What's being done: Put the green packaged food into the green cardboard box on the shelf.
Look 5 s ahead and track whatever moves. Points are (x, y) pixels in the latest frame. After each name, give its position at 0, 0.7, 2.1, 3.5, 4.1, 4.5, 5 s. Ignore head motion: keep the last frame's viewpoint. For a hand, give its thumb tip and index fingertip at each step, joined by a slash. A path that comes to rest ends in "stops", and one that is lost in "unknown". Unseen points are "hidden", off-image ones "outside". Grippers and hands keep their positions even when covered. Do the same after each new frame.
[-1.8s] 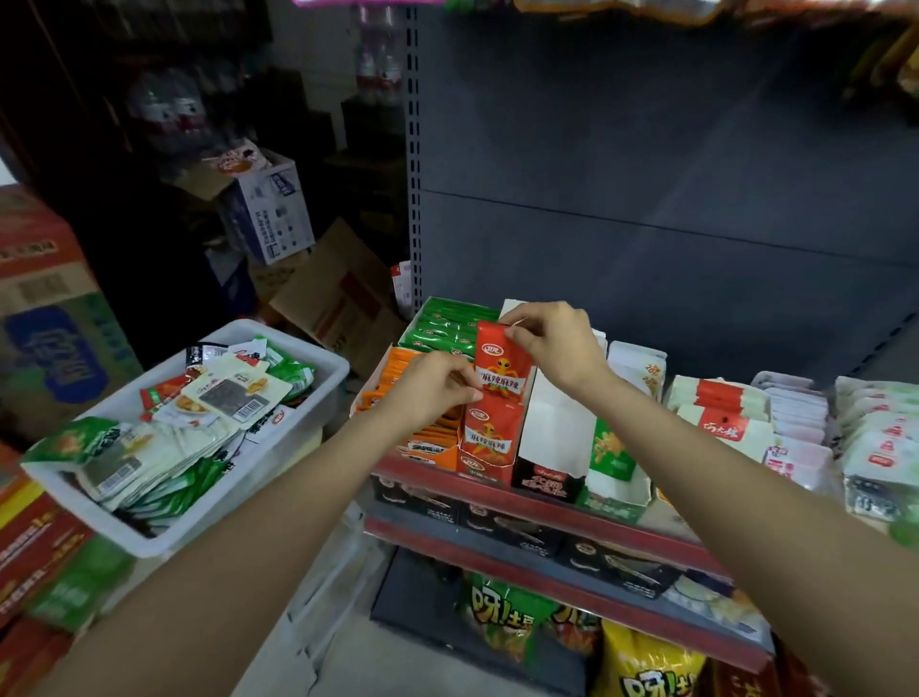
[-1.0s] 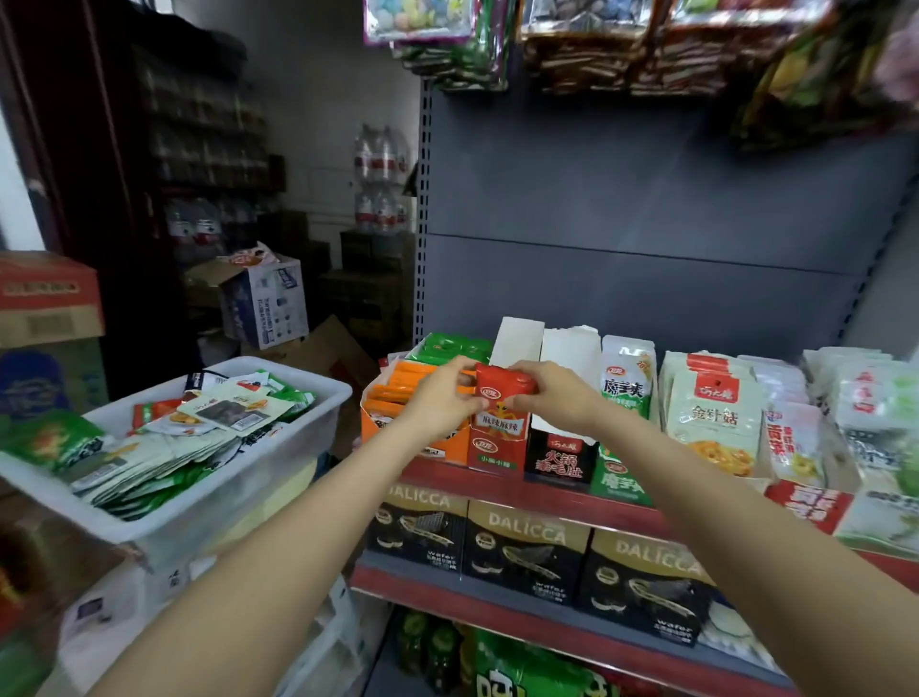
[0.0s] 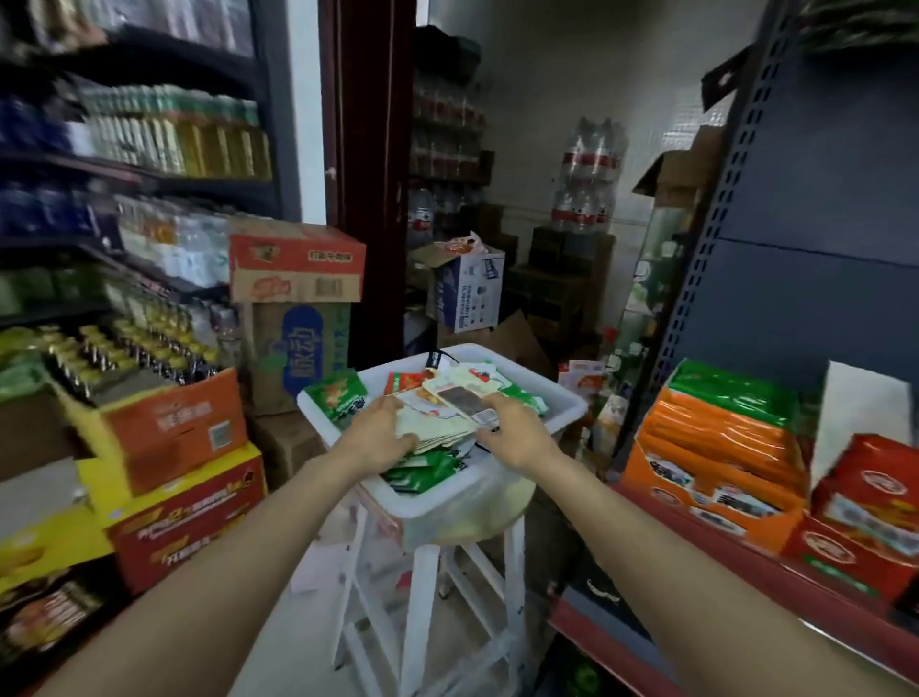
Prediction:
green konjac snack packet: (339, 397) (354, 392) (337, 392) (317, 397) (276, 382) (372, 389) (695, 413)
bunch of pale enoki mushroom packets: (416, 425) (416, 425) (375, 424) (380, 415) (420, 389) (517, 342) (864, 411)
left hand: (418, 433)/(399, 399) (373, 401)/(336, 371) (309, 385)/(321, 378) (279, 383)/(294, 375) (238, 373)/(244, 382) (350, 379)/(334, 371) (723, 363)/(723, 362)
right hand: (474, 427)/(479, 398) (421, 438)/(423, 407) (393, 445)/(409, 432) (382, 460)/(396, 435) (442, 388)/(459, 407) (587, 344)/(609, 317) (894, 453)/(883, 402)

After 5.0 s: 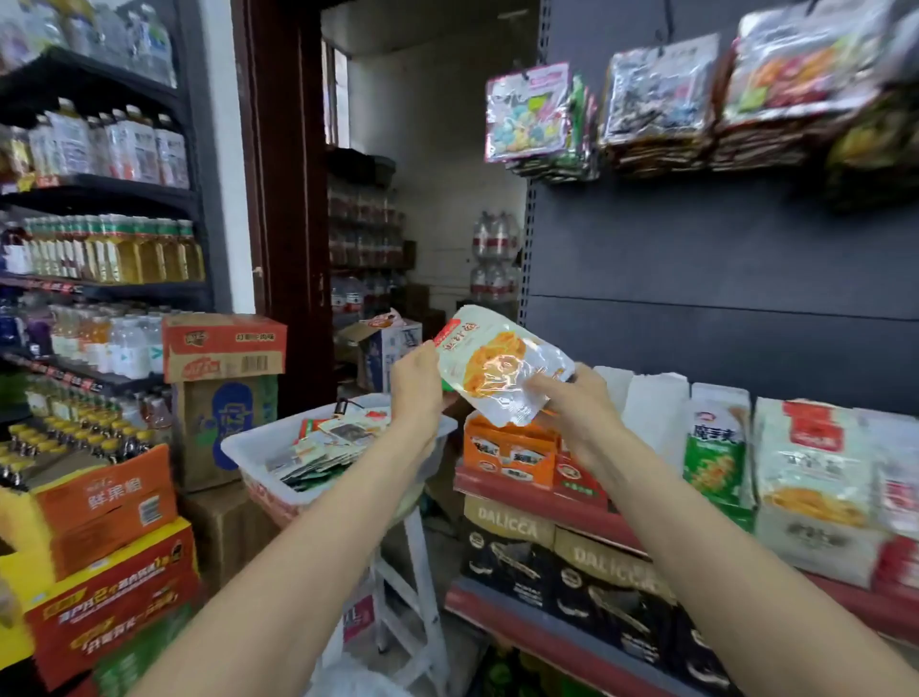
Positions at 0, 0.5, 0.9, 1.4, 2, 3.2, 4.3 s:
green konjac snack packet: (447, 385) (605, 366) (700, 388) (706, 394) (723, 402) (718, 443) hidden
bunch of pale enoki mushroom packets: (498, 365) (665, 407) (853, 411) (817, 450) (804, 474) stops
left hand: (442, 353)/(453, 354) (653, 375)/(624, 347) (707, 390)/(687, 384) (704, 410)/(682, 365) (716, 419)/(711, 364) (675, 385)/(688, 377) (343, 466)/(329, 444)
right hand: (524, 386)/(527, 364) (681, 379)/(675, 376) (879, 393)/(887, 375) (840, 437)/(853, 411) (798, 425)/(825, 385) (702, 383)/(696, 370) (343, 445)/(360, 434)

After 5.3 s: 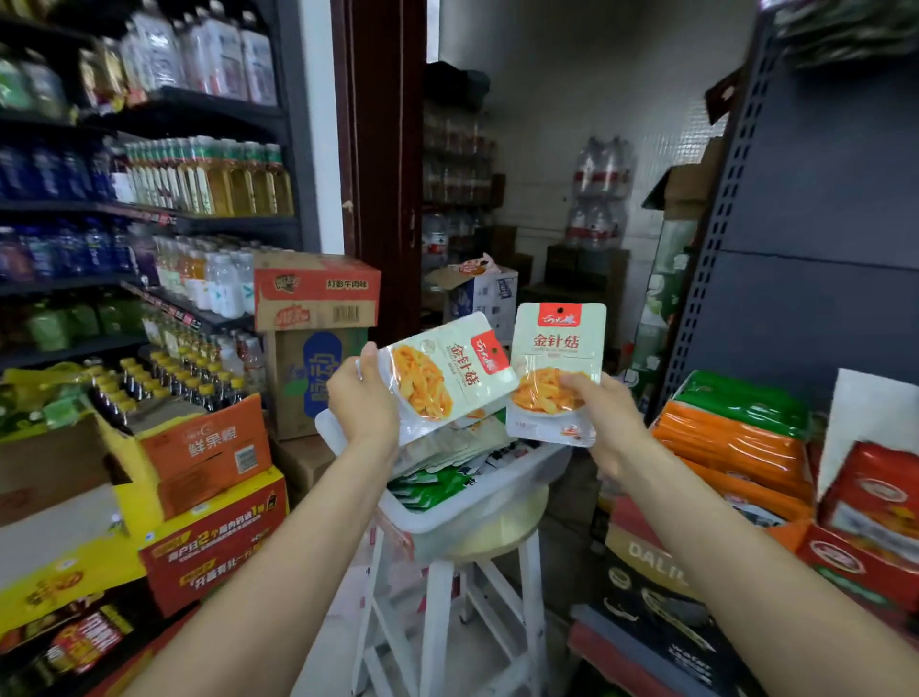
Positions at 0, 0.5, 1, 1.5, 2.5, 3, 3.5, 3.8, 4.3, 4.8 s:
pale enoki mushroom packet: (442, 377) (719, 383) outside outside outside outside stops
pale enoki mushroom packet: (556, 374) (787, 396) outside outside outside hidden hidden hidden hidden hidden
bunch of pale enoki mushroom packets: hidden (476, 400) (476, 400) (476, 400) (476, 400) (476, 400) (476, 400) (476, 400) (480, 407) (493, 425)
left hand: (368, 345)/(376, 384) (636, 377)/(622, 372) outside outside outside outside (532, 379)/(533, 372) (460, 435)/(444, 409) (441, 444)/(439, 418) (438, 438)/(429, 411)
right hand: (559, 377)/(554, 365) (741, 389)/(732, 365) outside outside outside outside (582, 390)/(574, 377) (482, 422)/(490, 392) (469, 427)/(485, 435) (487, 429)/(526, 395)

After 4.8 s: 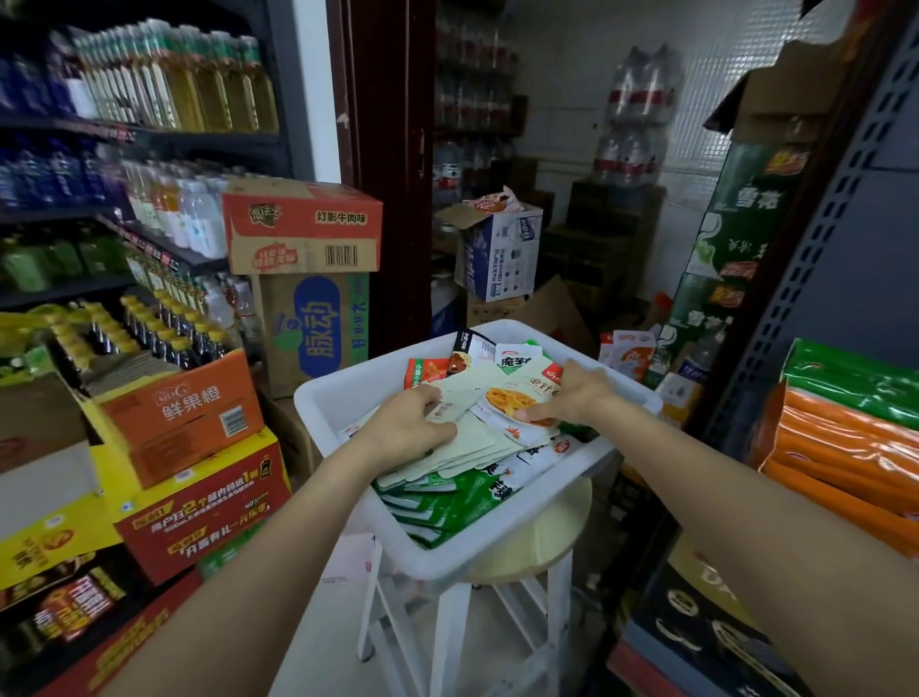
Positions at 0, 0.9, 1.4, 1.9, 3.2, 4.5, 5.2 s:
bunch of pale enoki mushroom packets: (520, 401) (709, 358) hidden hidden hidden hidden hidden
bunch of pale enoki mushroom packets: hidden hidden hidden hidden (440, 420) (440, 420) (410, 424)
left hand: (452, 424)/(441, 386) (645, 310)/(659, 329) unknown
right hand: (515, 411)/(564, 366) outside/(866, 291) unknown

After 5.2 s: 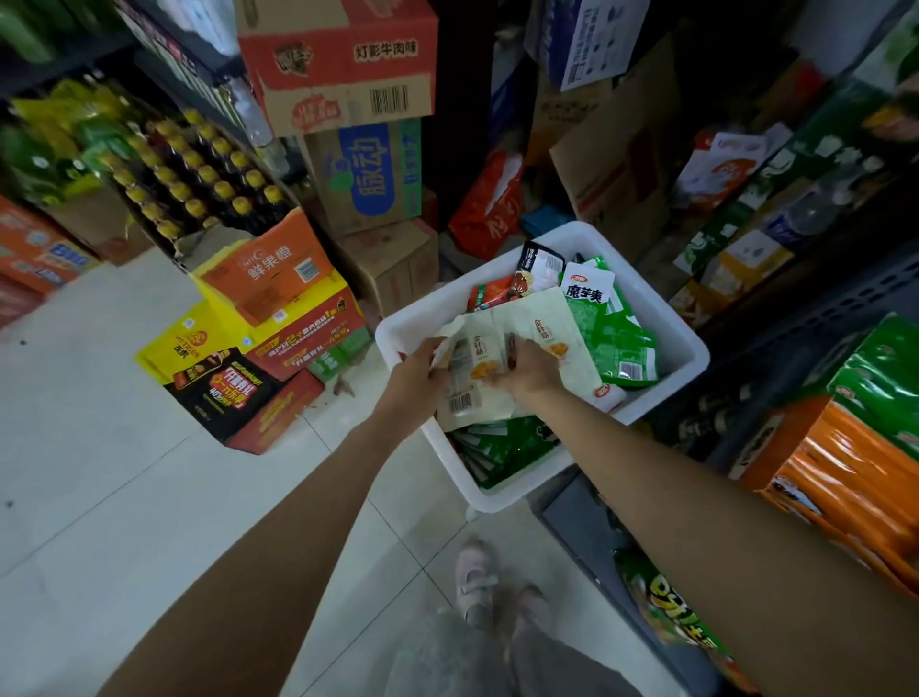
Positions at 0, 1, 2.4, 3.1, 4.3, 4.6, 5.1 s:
bunch of pale enoki mushroom packets: (474, 374) (720, 217) outside outside outside hidden hidden
left hand: (443, 361)/(447, 332) (714, 208)/(720, 197) outside outside outside (647, 391)/(640, 373) (484, 421)/(491, 355)
right hand: (480, 374)/(499, 357) (721, 248)/(728, 203) outside outside outside (767, 441)/(753, 397) (521, 372)/(546, 350)

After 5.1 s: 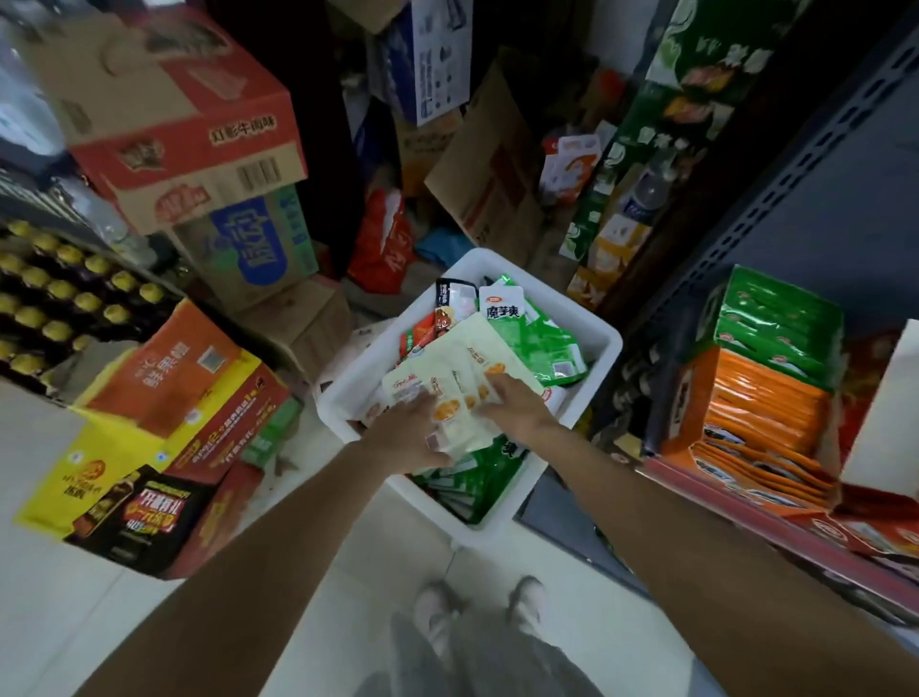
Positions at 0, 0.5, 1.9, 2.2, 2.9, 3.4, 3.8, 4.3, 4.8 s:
bunch of pale enoki mushroom packets: (438, 395) (451, 395) outside outside outside outside outside outside hidden
left hand: (452, 462)/(439, 396) (446, 375)/(441, 359) outside outside outside outside outside (882, 410)/(872, 397) (456, 384)/(458, 365)
right hand: (472, 405)/(487, 375) (465, 384)/(481, 383) outside outside outside outside outside outside/(917, 406) (528, 391)/(531, 365)

